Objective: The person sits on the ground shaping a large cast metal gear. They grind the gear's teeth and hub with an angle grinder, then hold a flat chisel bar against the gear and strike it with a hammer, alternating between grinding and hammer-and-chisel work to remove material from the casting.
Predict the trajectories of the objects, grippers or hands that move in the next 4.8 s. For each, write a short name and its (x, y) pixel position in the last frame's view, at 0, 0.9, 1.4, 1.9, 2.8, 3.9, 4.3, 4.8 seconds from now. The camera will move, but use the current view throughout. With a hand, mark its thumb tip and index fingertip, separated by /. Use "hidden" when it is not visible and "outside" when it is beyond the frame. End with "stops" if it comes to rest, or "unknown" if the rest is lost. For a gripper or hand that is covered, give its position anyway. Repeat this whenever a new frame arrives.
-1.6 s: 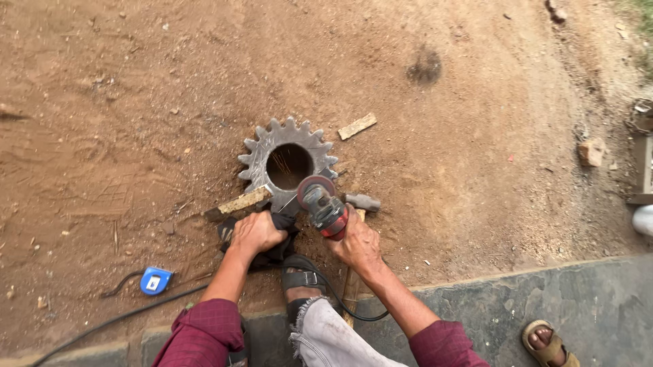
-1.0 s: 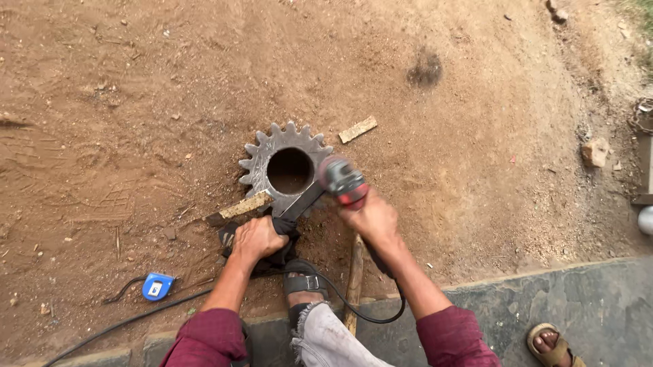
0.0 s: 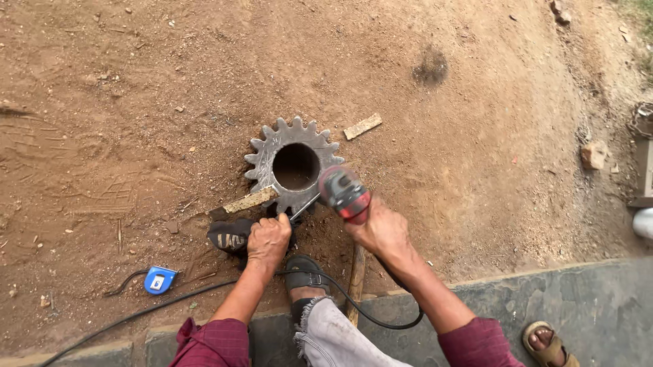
red and black angle grinder: (356, 210) (359, 215) (365, 203) (371, 202) (365, 210) (382, 223) (372, 218) (360, 217)
dark flat steel bar: (303, 209) (303, 208) (304, 203) (302, 204) (298, 203) (288, 198) (292, 199) (301, 207)
black cloth: (238, 236) (238, 236) (235, 236) (233, 236) (228, 237) (235, 234) (266, 255) (273, 259)
left hand: (276, 222)/(276, 225) (275, 226)/(276, 226) (272, 227)/(273, 226) (270, 223)/(272, 227) (269, 226)/(269, 227) (273, 246)/(258, 235) (270, 239)/(268, 234) (282, 238)/(278, 234)
right hand: (350, 222)/(373, 204) (357, 227)/(372, 199) (351, 214)/(372, 201) (357, 215)/(373, 199) (353, 222)/(372, 203) (368, 230)/(381, 219) (355, 224)/(375, 207) (348, 227)/(371, 204)

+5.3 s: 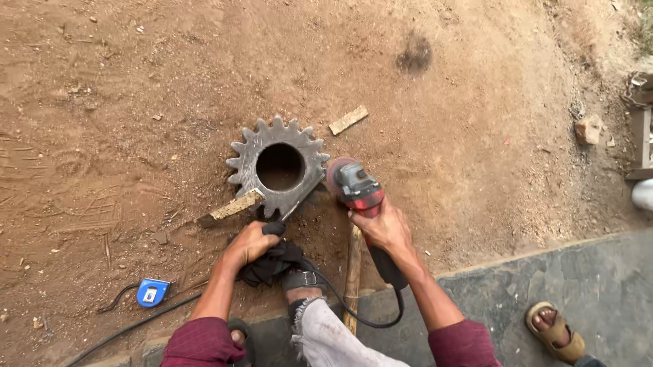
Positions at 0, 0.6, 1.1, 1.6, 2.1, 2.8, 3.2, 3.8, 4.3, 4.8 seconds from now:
red and black angle grinder: (368, 207) (347, 237) (356, 218) (344, 237) (347, 226) (341, 219) (350, 210) (371, 222) (407, 255) (413, 257)
dark flat steel bar: (299, 200) (289, 215) (289, 214) (288, 217) (285, 216) (284, 208) (288, 207) (295, 205) (280, 200) (286, 202)
black cloth: (271, 261) (273, 264) (275, 262) (280, 265) (278, 263) (274, 261) (275, 262) (276, 263) (245, 291) (211, 317)
left hand: (278, 239)/(275, 236) (277, 242)/(273, 243) (274, 244)/(272, 242) (276, 247)/(276, 245) (274, 246)/(272, 245) (269, 233)/(269, 233) (272, 232)/(272, 234) (276, 234)/(274, 229) (227, 277)/(222, 262) (268, 232)/(258, 227)
right hand: (352, 216)/(374, 200) (331, 247)/(346, 220) (335, 228)/(354, 209) (329, 247)/(343, 220) (328, 240)/(341, 217) (325, 231)/(345, 209) (342, 223)/(359, 200) (358, 231)/(382, 212) (388, 247)/(407, 237) (395, 250)/(415, 240)

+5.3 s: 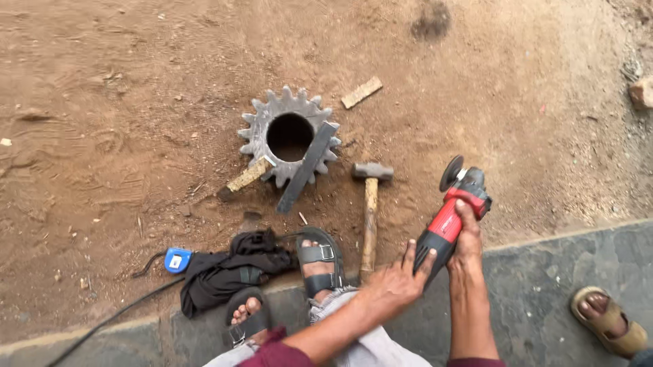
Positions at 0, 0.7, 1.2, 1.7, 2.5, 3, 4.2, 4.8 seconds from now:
red and black angle grinder: (449, 221) (468, 268) (452, 313) stops
dark flat steel bar: (307, 167) (307, 167) (306, 175) (330, 158) (307, 170) (293, 161) (329, 160) (339, 148)
left hand: (410, 284)/(430, 250) (420, 287)/(415, 272) (295, 201)/(294, 207) (327, 167)/(341, 175) (296, 208)/(293, 210) (302, 155)/(292, 151) (315, 164)/(339, 174) (326, 152)/(348, 166)
right hand: (460, 203)/(449, 202) (467, 264)/(459, 260) (442, 297)/(441, 313) (390, 276)/(406, 268) (356, 232)/(359, 236) (358, 234)/(362, 235) (360, 236)/(363, 237) (364, 236)/(369, 241)

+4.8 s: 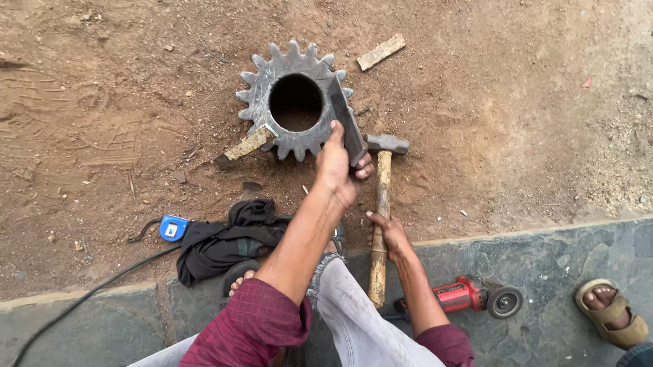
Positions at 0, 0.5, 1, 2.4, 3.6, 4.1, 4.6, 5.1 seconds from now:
dark flat steel bar: (346, 119) (341, 118) (334, 103) (314, 128) (336, 116) (336, 123) (316, 140) (319, 137)
wooden-handled hammer: (383, 210) (381, 208) (377, 212) (382, 203) (386, 208) (385, 207) (389, 197) (363, 163)
left hand: (332, 122)/(355, 139) (327, 127)/(348, 142) (328, 144)/(311, 139) (298, 161)/(283, 158) (326, 120)/(343, 132) (320, 127)/(344, 144) (318, 145)/(334, 165) (321, 140)/(328, 170)
right hand: (366, 212)/(371, 216) (366, 211)/(368, 213) (370, 200)/(365, 212) (375, 200)/(378, 211) (375, 206)/(381, 217) (376, 206)/(380, 220) (383, 208)/(381, 214) (357, 167)/(365, 174)

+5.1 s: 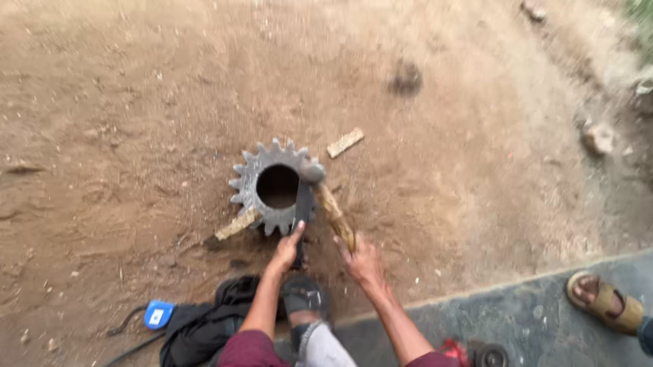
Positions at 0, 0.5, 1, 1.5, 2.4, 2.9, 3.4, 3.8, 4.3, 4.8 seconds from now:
dark flat steel bar: (302, 212) (301, 210) (315, 201) (320, 193) (309, 187) (310, 190) (301, 201) (292, 210) (284, 211) (285, 214)
wooden-handled hammer: (345, 232) (350, 232) (371, 274) (375, 273) (376, 281) (361, 251) (384, 262) (375, 267) (374, 282) (372, 283)
left hand: (305, 215)/(313, 242) (301, 212)/(307, 228) (302, 208)/(334, 204) (308, 203)/(340, 201) (299, 216)/(290, 217) (298, 213)/(292, 216) (291, 237)/(286, 239) (291, 242)/(281, 241) (301, 241)/(301, 242) (298, 240)/(288, 244)
right hand: (339, 237)/(348, 243) (341, 244)/(356, 241) (364, 263)/(372, 273) (367, 267)/(375, 280) (374, 287)/(374, 296) (354, 263)/(364, 262) (369, 274)/(368, 269) (370, 271)/(372, 280) (368, 268)/(368, 289) (368, 269)/(364, 289)

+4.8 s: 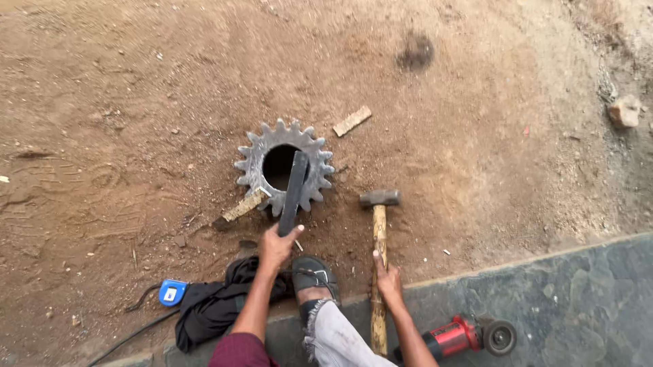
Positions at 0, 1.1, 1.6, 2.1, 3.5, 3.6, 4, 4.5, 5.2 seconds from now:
dark flat steel bar: (293, 195) (328, 167) (330, 167) (323, 165) (317, 198) (317, 197) (317, 197) (335, 181) (338, 175)
wooden-handled hammer: (380, 262) (390, 262) (390, 261) (389, 259) (369, 223) (378, 217) (373, 226) (384, 258) (385, 259)
left hand: (305, 221)/(296, 225) (316, 183)/(348, 184) (328, 189)/(352, 186) (319, 187)/(341, 187) (313, 208)/(322, 226) (312, 207)/(323, 226) (307, 206)/(319, 223) (327, 193)/(356, 191) (328, 190)/(358, 189)
right hand: (375, 249)/(372, 268) (389, 252)/(379, 268) (389, 251)/(379, 268) (388, 250)/(379, 269) (364, 233)/(368, 238) (376, 238)/(374, 242) (367, 230)/(370, 242) (376, 252)/(385, 264) (377, 259)/(395, 253)

